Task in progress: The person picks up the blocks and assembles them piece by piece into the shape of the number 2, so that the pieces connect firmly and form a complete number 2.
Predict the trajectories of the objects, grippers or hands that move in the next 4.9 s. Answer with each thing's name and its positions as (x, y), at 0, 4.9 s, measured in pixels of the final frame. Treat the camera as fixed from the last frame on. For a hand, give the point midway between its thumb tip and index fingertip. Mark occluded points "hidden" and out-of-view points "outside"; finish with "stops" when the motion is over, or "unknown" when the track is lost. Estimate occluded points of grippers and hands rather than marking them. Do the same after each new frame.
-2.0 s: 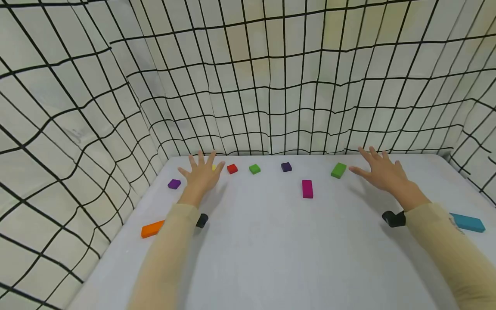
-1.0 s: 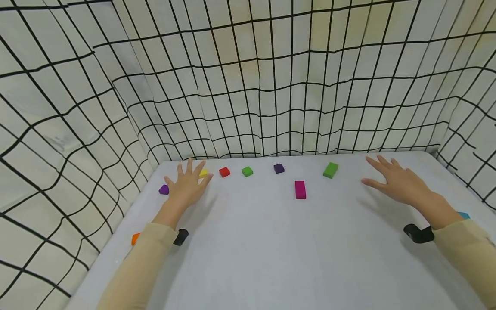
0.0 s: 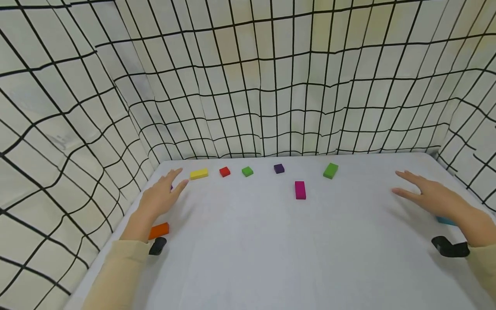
long orange block: (155, 232) (192, 214)
left hand: (177, 175) (182, 213)

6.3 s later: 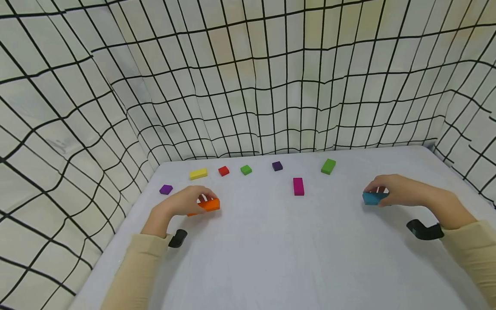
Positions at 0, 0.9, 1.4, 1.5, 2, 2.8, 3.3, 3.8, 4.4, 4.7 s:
long orange block: (205, 207) (220, 209) (229, 214) (232, 215) (244, 221) (264, 233) (268, 236) (272, 242) stops
blue rectangular block: (376, 198) (356, 208) (349, 214) (348, 216) (337, 222) (324, 231) (316, 237) (310, 242) stops
left hand: (203, 206) (216, 209) (226, 214) (228, 215) (241, 221) (259, 234) (264, 238) (267, 242) stops
right hand: (359, 199) (340, 211) (333, 217) (331, 218) (322, 225) (308, 234) (300, 240) (295, 245) stops

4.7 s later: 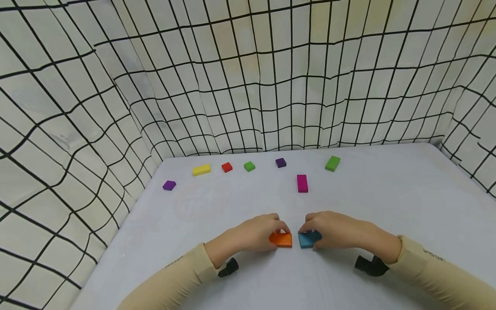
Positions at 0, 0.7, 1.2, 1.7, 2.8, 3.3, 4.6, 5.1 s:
left hand: (273, 241) (259, 239) (260, 239) unknown
right hand: (296, 243) (305, 242) (302, 242) (302, 242) (287, 244) (287, 243) (288, 235) (288, 235)

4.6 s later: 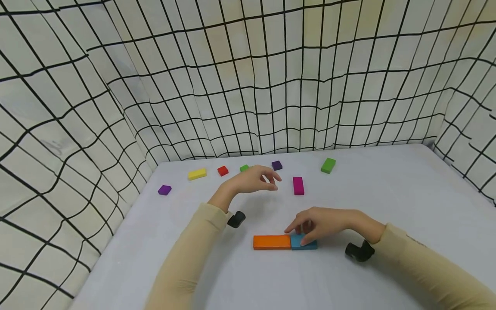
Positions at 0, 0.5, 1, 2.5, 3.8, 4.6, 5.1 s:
magenta rectangular block: (298, 186) (298, 186) (298, 186) (293, 185) (277, 193) (273, 205) (268, 212)
left hand: (269, 185) (278, 178) (285, 180) (282, 184) (267, 193) (262, 205) (259, 212)

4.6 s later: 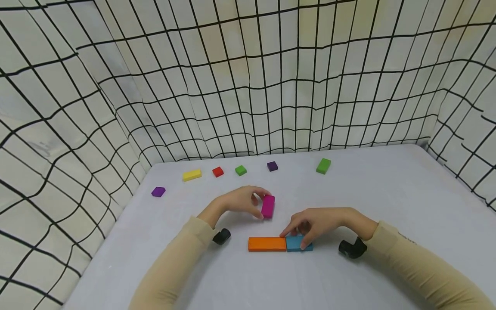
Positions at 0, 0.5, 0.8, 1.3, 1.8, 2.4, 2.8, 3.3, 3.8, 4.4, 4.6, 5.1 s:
magenta rectangular block: (268, 207) (264, 213) (264, 218) (264, 220) (264, 220) (265, 224) stops
left hand: (258, 206) (254, 213) (254, 217) (254, 219) (253, 216) (255, 220) (255, 221) (255, 222) (256, 221) (258, 218) (256, 217) (246, 218)
right hand: (281, 242) (281, 242) (281, 242) (281, 242) (281, 242) (281, 242) (281, 242) (281, 242) (281, 242) (281, 241) (282, 237) (295, 206)

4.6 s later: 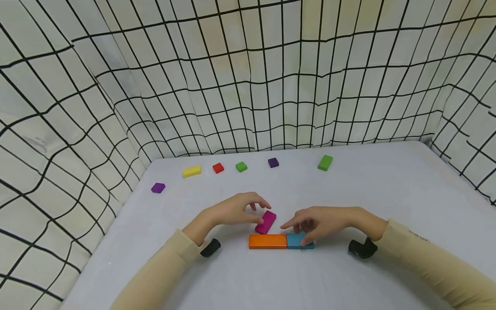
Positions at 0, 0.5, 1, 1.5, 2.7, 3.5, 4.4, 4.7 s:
green rectangular block: (325, 163) (325, 163) (325, 163) (325, 163) (328, 163) (318, 166) (310, 175) (302, 184)
left hand: (257, 215) (246, 216) (247, 222) (248, 226) stops
right hand: (283, 235) (296, 204) (309, 175) (316, 163) (317, 162) (310, 165) (299, 175) (292, 184)

